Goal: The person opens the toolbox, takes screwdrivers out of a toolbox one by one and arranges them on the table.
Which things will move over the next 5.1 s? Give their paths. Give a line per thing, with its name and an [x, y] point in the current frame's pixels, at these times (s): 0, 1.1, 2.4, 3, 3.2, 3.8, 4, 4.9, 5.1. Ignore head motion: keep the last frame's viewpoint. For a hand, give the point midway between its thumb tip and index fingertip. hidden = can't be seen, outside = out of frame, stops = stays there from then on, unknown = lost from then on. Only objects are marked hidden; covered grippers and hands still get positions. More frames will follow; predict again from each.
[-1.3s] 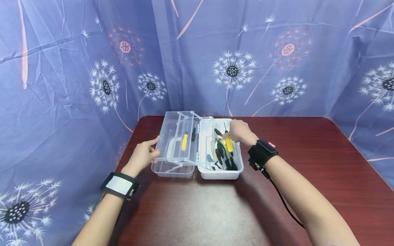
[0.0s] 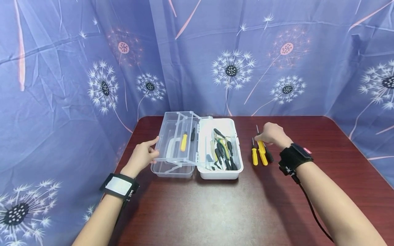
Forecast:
yellow-handled screwdriver: [260, 143] [281, 148] [277, 153] stops
right hand: [262, 141] [282, 147] [278, 150] [262, 143] [253, 141] [241, 149] [240, 152] stops

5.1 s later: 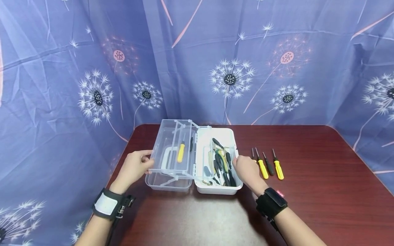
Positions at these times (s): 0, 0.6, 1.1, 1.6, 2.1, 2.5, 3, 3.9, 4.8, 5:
left hand: [155, 156] [168, 147] [167, 148] [163, 152] [158, 155] [154, 158] stops
right hand: [239, 165] [241, 164] [242, 164] [240, 163] [239, 163] [239, 164] [239, 163] [241, 143] [211, 145] [206, 146]

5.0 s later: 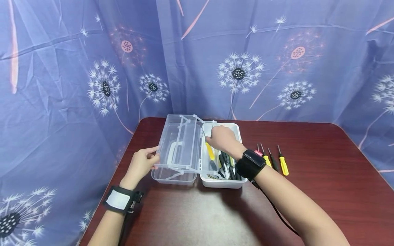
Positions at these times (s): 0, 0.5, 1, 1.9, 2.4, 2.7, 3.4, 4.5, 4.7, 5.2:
yellow-handled screwdriver: [209, 147] [209, 148] [209, 148] [209, 148] [209, 149] [209, 149] [208, 144] [230, 144] [236, 142] [248, 143]
right hand: [213, 140] [210, 145] [210, 145] [210, 146] [210, 146] [211, 146] [210, 143] [231, 142] [236, 140] [248, 142]

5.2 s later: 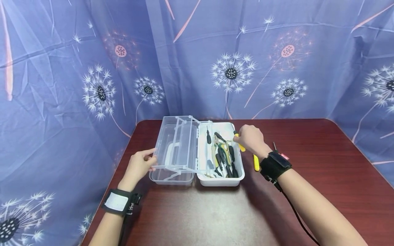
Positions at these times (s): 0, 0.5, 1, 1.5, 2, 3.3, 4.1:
yellow-handled screwdriver: [239, 140] [249, 140] [260, 139] [271, 141] [283, 143] [289, 157] [287, 159]
right hand: [242, 140] [251, 140] [264, 141] [275, 143] [287, 146] [291, 159] [289, 162]

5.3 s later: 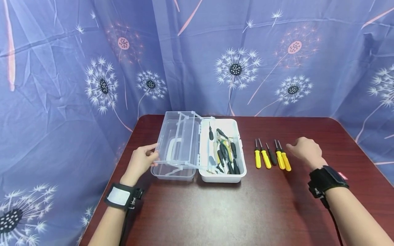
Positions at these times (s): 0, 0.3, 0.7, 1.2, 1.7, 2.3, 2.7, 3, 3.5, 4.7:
right hand: [294, 151] [289, 150] [279, 145] [266, 136] [250, 129] [229, 127] [219, 127] [214, 128] [211, 130] [210, 132]

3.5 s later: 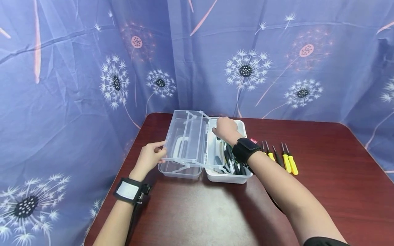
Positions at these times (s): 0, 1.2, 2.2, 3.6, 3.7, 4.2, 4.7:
small black screwdriver: [218, 135] hidden hidden hidden hidden [214, 122] [225, 125]
right hand: [219, 131] [218, 132] [218, 133] [220, 132] [220, 131] [218, 127] [230, 129]

